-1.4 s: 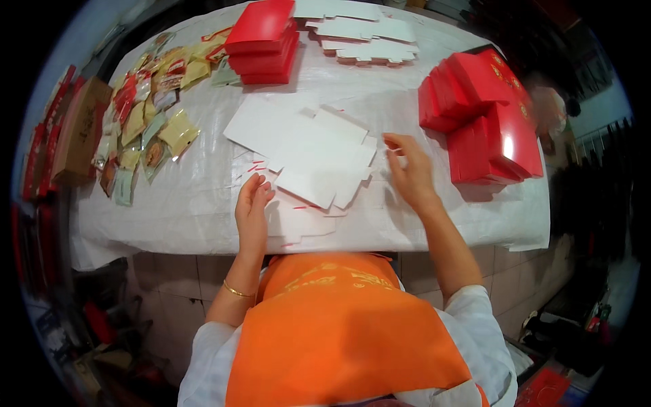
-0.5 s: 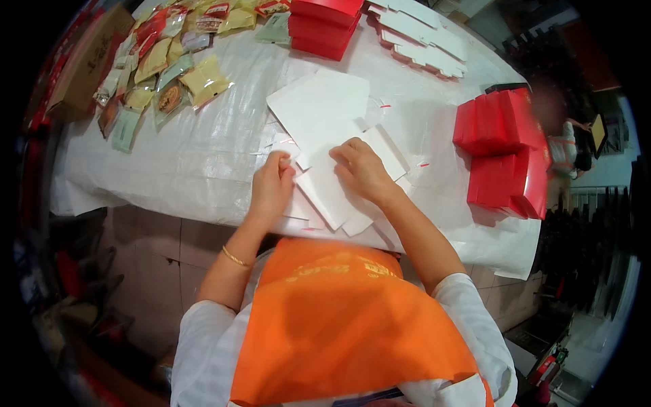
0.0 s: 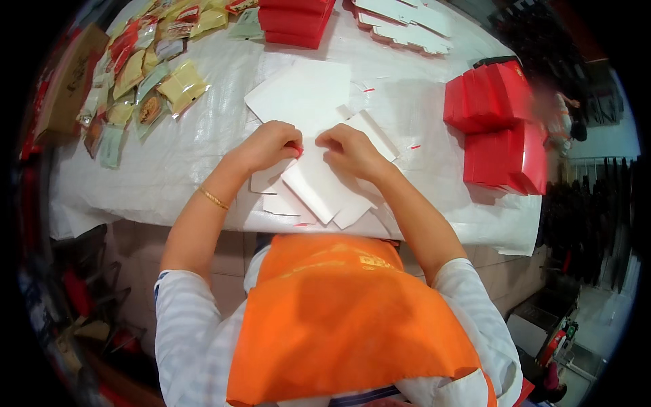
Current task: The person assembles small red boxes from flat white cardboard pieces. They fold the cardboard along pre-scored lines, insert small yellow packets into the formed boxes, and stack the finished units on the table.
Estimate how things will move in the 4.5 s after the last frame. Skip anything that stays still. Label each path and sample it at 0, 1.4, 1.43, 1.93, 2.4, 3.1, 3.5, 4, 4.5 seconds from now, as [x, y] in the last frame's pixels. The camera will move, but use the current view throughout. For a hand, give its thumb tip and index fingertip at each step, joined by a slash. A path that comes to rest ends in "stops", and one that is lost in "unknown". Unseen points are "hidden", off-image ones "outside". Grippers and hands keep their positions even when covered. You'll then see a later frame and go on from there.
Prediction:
red and white folding cardboard box: [317, 144] [333, 148] [334, 147] [334, 148] [337, 150] [333, 151] [333, 151] [334, 145] [331, 146]
left hand: [294, 155]/[296, 149] [280, 188]/[295, 169] [281, 191]/[295, 171] [306, 200]/[313, 190] [302, 194]/[311, 187] [339, 218]/[347, 214] [346, 220]/[352, 214] [357, 217]/[359, 208] [267, 126]/[257, 111]
right hand: [331, 152]/[325, 141] [415, 171]/[408, 164] [416, 169]/[411, 162] [402, 149]/[404, 144] [394, 172]/[394, 171] [396, 168]/[395, 164] [394, 169]/[397, 166] [397, 174]/[397, 169] [391, 137]/[394, 129]

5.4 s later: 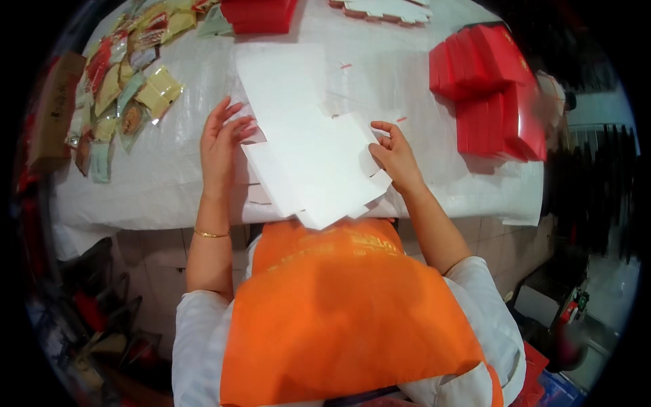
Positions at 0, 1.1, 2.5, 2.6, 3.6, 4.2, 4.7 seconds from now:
red and white folding cardboard box: [310, 153] [341, 127] [338, 190] [334, 192] [321, 181] [327, 180] [316, 185]
left hand: [236, 123]/[231, 101] [377, 191]/[381, 180] [333, 233]/[342, 214] [332, 234]/[341, 216] [323, 229]/[328, 218] [324, 216]/[329, 188] [304, 184]/[305, 170]
right hand: [371, 148]/[372, 130] [388, 163]/[392, 144] [364, 244]/[369, 214] [364, 247]/[367, 218] [361, 220]/[353, 213] [330, 107]/[333, 108] [313, 122]/[327, 131]

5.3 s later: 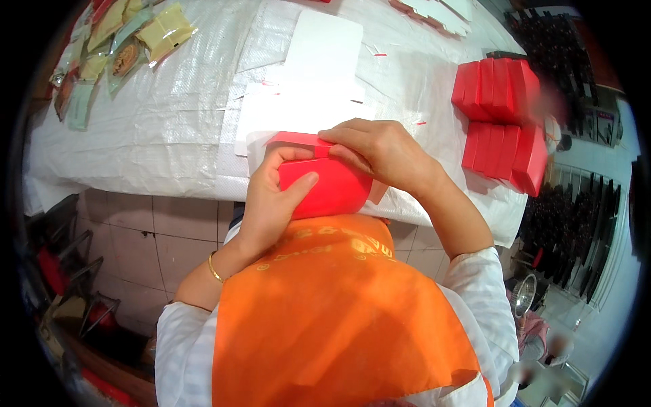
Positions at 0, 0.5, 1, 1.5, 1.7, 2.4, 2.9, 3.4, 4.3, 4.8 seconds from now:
red and white folding cardboard box: [321, 178] [323, 183] [325, 185] [325, 186] [326, 186] [325, 185] [326, 186] [329, 186] [332, 184] [331, 144]
left hand: [313, 175]/[310, 158] [316, 184]/[311, 164] [317, 188]/[313, 167] [318, 191]/[313, 167] [318, 189]/[314, 168] [306, 170]/[312, 150] [294, 161]/[305, 166] [299, 163]/[310, 155] [314, 166]/[323, 160] [298, 138]/[268, 90]
right hand: [337, 153]/[327, 137] [340, 159]/[332, 144] [345, 161]/[335, 146] [345, 164]/[337, 151] [346, 165]/[340, 155] [347, 172]/[334, 162] [352, 178]/[325, 165] [358, 181]/[330, 164] [359, 180]/[330, 144] [373, 153]/[394, 94]

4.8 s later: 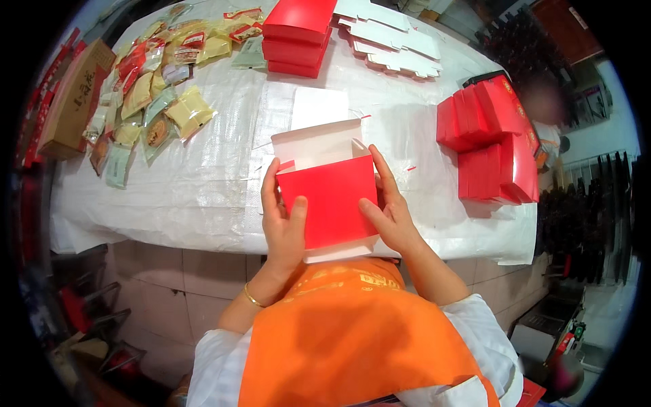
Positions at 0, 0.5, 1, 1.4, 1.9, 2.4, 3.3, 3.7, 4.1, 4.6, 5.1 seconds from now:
red and white folding cardboard box: [329, 198] [347, 219] [350, 225] [351, 228] [352, 234] [360, 240] [362, 241] [357, 238] [357, 159] [202, 201] [224, 212]
left hand: [303, 197]/[276, 162] [307, 199]/[305, 195] [301, 178]/[313, 192] [304, 181]/[311, 197] [317, 187]/[325, 179] [325, 196]/[334, 190] [332, 211]/[345, 206] [340, 202]/[345, 187] [316, 191]/[305, 161] [189, 230]/[181, 216] [208, 233]/[197, 219]
right hand: [363, 200]/[371, 149] [385, 185]/[378, 183] [393, 176]/[388, 185] [397, 177]/[390, 178] [388, 184]/[374, 188] [392, 199]/[383, 189] [398, 220]/[381, 212] [384, 217]/[373, 206] [389, 165]/[376, 147] [249, 161]/[240, 147] [203, 129]/[193, 104]

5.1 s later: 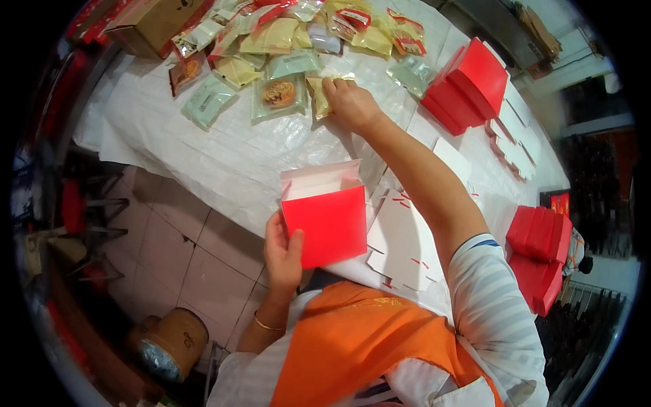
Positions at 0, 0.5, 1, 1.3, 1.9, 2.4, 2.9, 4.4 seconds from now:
red and white folding cardboard box: [324, 219] [379, 238] [406, 272] [417, 281] [430, 298] [439, 310] [438, 313] [430, 310]
yellow snack packet: [329, 95] [435, 189] [458, 262] [458, 279] [490, 329] [490, 329] [490, 329] hidden
left hand: [299, 231]/[287, 208] [351, 237]/[347, 209] [385, 266]/[389, 235] [404, 280]/[403, 238] [422, 286]/[437, 279] [430, 304]/[433, 302] [435, 304]/[429, 300] [436, 287]/[446, 285]
right hand: [327, 115]/[329, 82] [440, 206]/[443, 168] [457, 259]/[459, 233] [452, 271]/[458, 263] [475, 298]/[468, 283] [477, 317]/[475, 305] [478, 320]/[467, 310] [470, 311]/[463, 298]

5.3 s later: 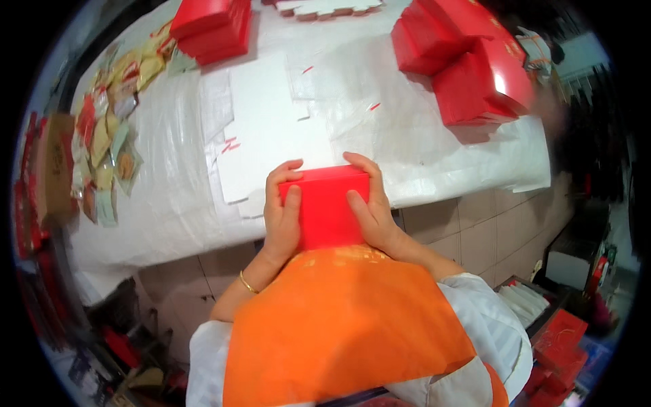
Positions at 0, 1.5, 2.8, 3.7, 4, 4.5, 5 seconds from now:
red and white folding cardboard box: [325, 207] [461, 28] [463, 13] stops
stack of flat white box blanks: [270, 132] [270, 132] [272, 146] stops
left hand: [296, 187]/[298, 175] [292, 153]/[287, 137] [225, 171]/[215, 160] [235, 165]/[224, 161] [234, 172]/[218, 165] [229, 171]/[216, 166] [229, 171]/[224, 161]
right hand: [346, 195]/[349, 161] [488, 32]/[487, 31] [329, 130]/[325, 112] [327, 137]/[322, 120] [324, 142]/[318, 122] [326, 145]/[321, 123] [311, 151]/[312, 137]

